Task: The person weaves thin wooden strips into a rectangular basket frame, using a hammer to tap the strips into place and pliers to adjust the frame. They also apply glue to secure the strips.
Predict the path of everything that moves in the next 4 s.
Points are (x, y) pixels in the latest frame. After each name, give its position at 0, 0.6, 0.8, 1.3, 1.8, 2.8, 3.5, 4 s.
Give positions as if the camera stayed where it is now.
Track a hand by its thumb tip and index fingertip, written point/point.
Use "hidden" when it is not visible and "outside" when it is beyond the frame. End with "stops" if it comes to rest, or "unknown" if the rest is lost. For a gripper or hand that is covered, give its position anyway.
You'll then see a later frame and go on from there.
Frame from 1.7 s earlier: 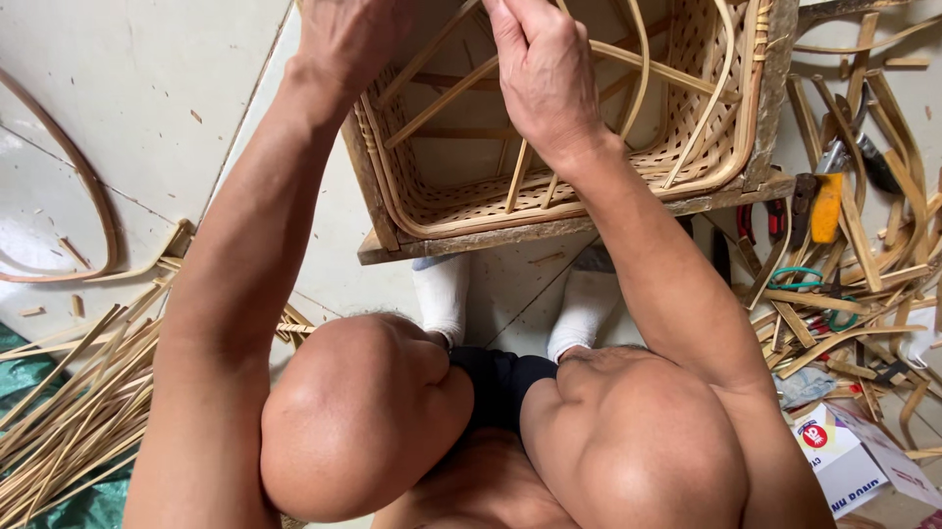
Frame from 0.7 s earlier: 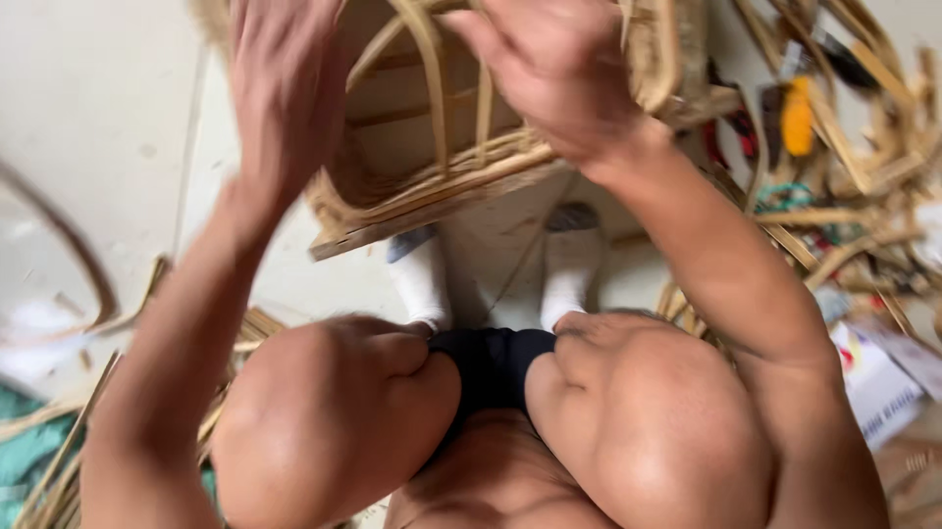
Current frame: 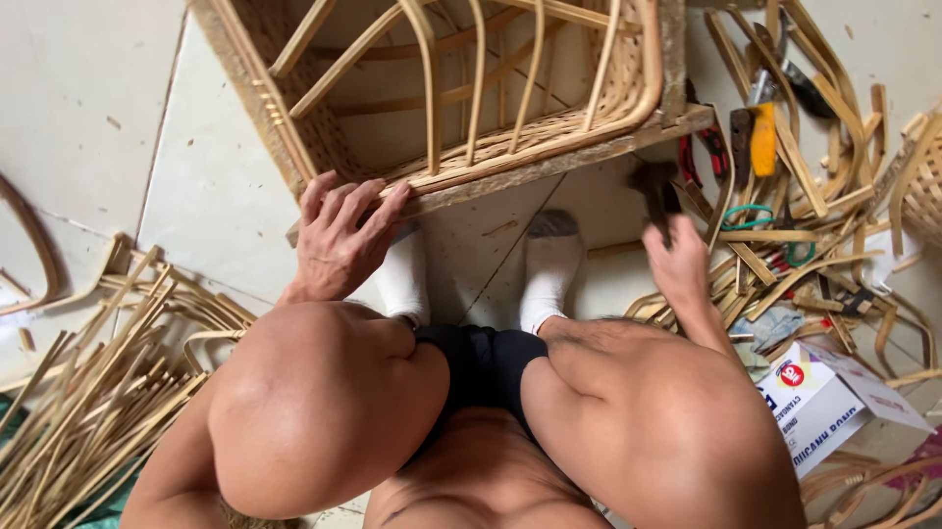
woven rectangular basket in wooden frame: (464, 66) (454, 73) (447, 68) (455, 78) (411, 78) (448, 72) (435, 20) (415, 24)
dark hammer with wooden handle: (659, 206) (486, 215) (479, 200) (641, 184) (696, 203) (674, 198) (300, 143) outside
left hand: (395, 217)/(403, 186) (385, 214)/(397, 179) (385, 213)/(399, 177) (348, 197)/(299, 146) (318, 192)/(284, 144) (279, 180)/(284, 172) (221, 185)/(279, 154) (349, 167)/(210, 101)
right hand: (651, 229)/(660, 225) (503, 232)/(479, 185) (497, 227)/(475, 176) (620, 207)/(621, 183) (679, 216)/(682, 193) (660, 207)/(660, 188) (318, 165)/(292, 118) outside

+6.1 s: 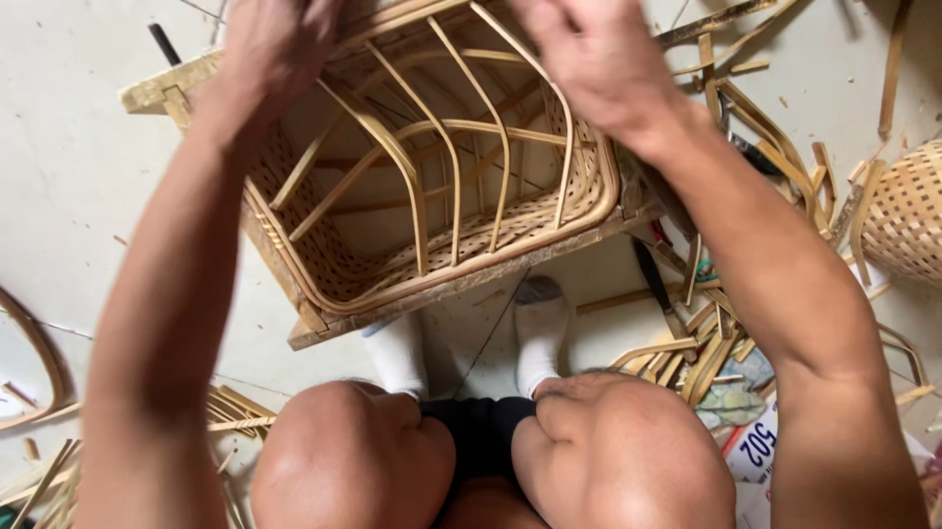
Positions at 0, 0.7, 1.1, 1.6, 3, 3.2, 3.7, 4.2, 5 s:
woven rectangular basket in wooden frame: hidden (407, 149) (427, 148) (427, 140) (414, 158) (393, 159) (387, 124) (354, 128) (335, 120)
dark hammer with wooden handle: (633, 162) (660, 192) (670, 267) (482, 122) (377, 217) (235, 180) (263, 275) (669, 71) (592, 128)
right hand: outside/(547, 39) (650, 179)/(636, 170) (654, 260)/(652, 245) (423, 74)/(406, 19) (201, 159)/(210, 138) (250, 205)/(234, 160) (280, 284)/(242, 231) (610, 11)/outside (558, 84)/(552, 64)

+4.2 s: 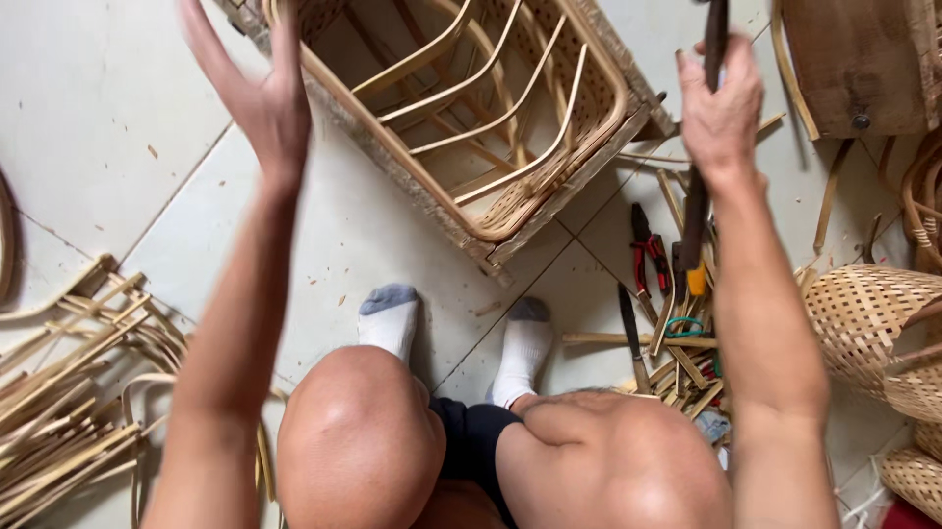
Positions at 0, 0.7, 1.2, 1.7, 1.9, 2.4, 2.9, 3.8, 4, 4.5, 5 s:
woven rectangular basket in wooden frame: (464, 81) (459, 65) (462, 65) (475, 75) (465, 68) (457, 86) (461, 79) (461, 54) (442, 37) (473, 38) (455, 40)
dark hammer with wooden handle: (708, 110) (673, 120) (648, 76) (383, 14) (376, 197) (621, 267) (463, 203) (571, 279) (620, 282) (711, 210) (676, 31)
left hand: (306, 52)/(228, 28) (337, 45)/outside (354, 169)/(322, 113) (317, 216)/(333, 195) (312, 229)/(327, 214) (395, 236)/(399, 206) (379, 253)/(327, 196) (398, 266)/(359, 222) (414, 257)/(400, 208) (429, 249)/(415, 220) (425, 248)/(410, 217)
right hand: (679, 58)/(694, 53) (668, 75)/(652, 69) outside outside (392, 222)/(374, 173) (611, 268)/(618, 234) (469, 222)/(454, 173) (573, 295)/(575, 255) (612, 292)/(612, 259) (702, 183)/(684, 170) outside

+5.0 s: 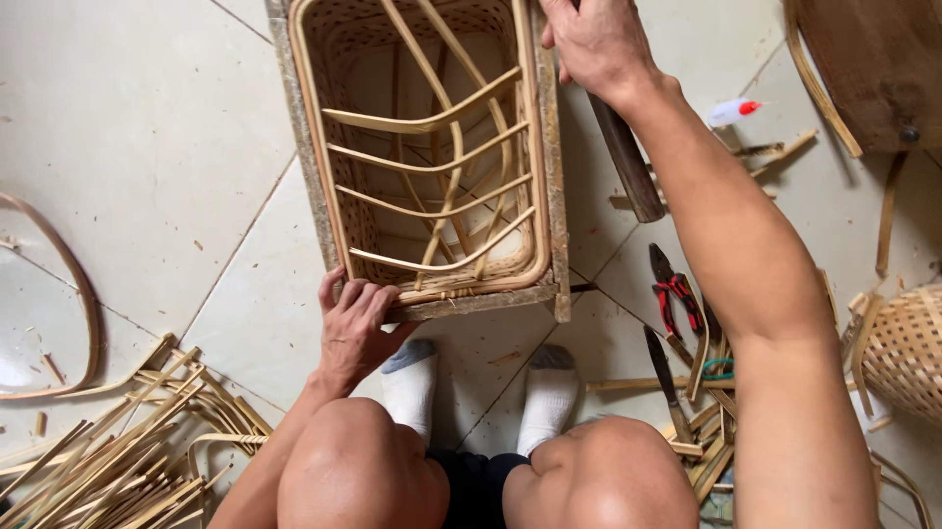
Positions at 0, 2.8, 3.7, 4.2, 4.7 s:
woven rectangular basket in wooden frame: (424, 147) hidden hidden (428, 168) (389, 143)
dark hammer with wooden handle: (606, 110) (475, 301) (599, 344) (587, 364) (587, 364)
right hand: outside/(548, 20) (476, 319)/(463, 283) (586, 347)/(605, 329) (610, 343)/(620, 334) (696, 193)/(716, 178)

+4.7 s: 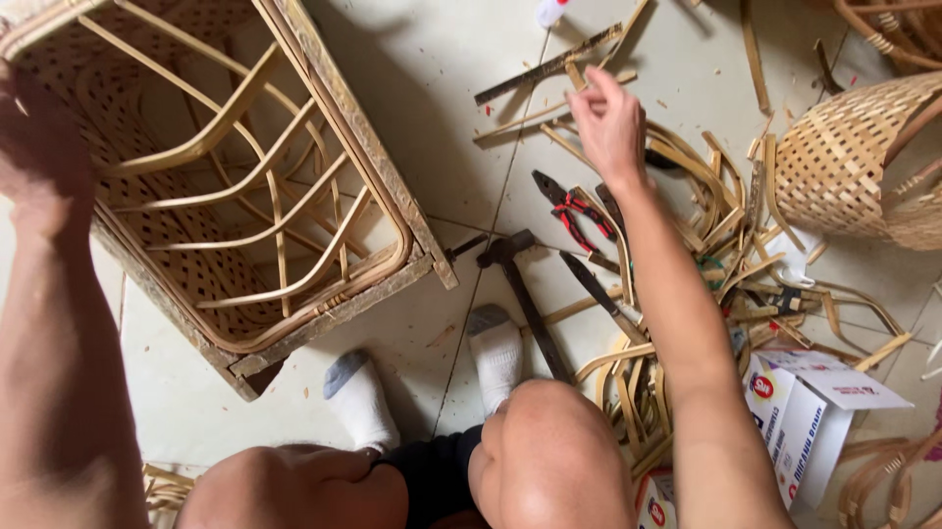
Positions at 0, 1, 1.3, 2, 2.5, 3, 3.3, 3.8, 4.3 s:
woven rectangular basket in wooden frame: (228, 169) (273, 170) (277, 173) (243, 152) (250, 150) (262, 172) (263, 188) (241, 147) (245, 152)
red and black pliers: (570, 209) (586, 217) (461, 169) (41, 99) (61, 86) (100, 81) (287, 73) (552, 179) (552, 179)
small glue bottle with red cap: (551, 10) (551, 10) (551, 10) (551, 10) (551, 10) (551, 10) (551, 10) (551, 10) outside
left hand: (20, 67)/(46, 48) (64, 95)/outside (55, 91)/outside (36, 90)/(27, 58) (47, 91)/(26, 58) (48, 95)/(53, 91) (80, 123)/(66, 93) (153, 181)/(68, 142) (103, 154)/(41, 132)
right hand: (574, 96)/(590, 71) (591, 246)/(609, 228) (492, 222)/(480, 218) (88, 131)/(134, 133) (101, 113)/(135, 121) (110, 116)/(147, 126) (275, 123)/(291, 86) (558, 148)/(583, 137) outside

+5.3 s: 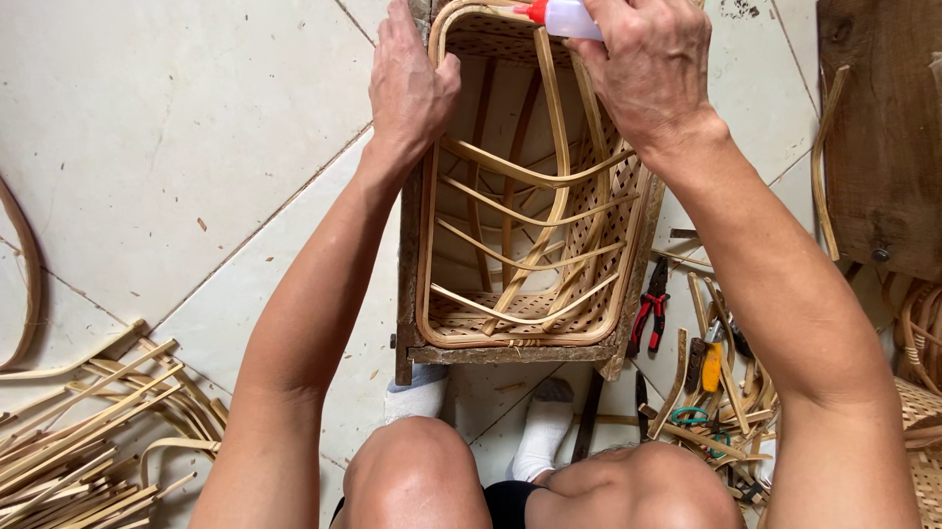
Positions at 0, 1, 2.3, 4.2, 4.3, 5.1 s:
woven rectangular basket in wooden frame: (530, 184) (530, 176) (528, 185) (476, 167) (478, 171) (658, 330)
small glue bottle with red cap: (568, 16) (552, 16) hidden (775, 138) (773, 161) (717, 295)
left hand: (443, 57)/(403, 3) (443, 52)/(406, 6) (433, 53)/(408, 18) (383, 17)/outside (393, 8)/outside (741, 306)/(742, 285)
right hand: (576, 35)/(588, 9) outside/(597, 20) unknown

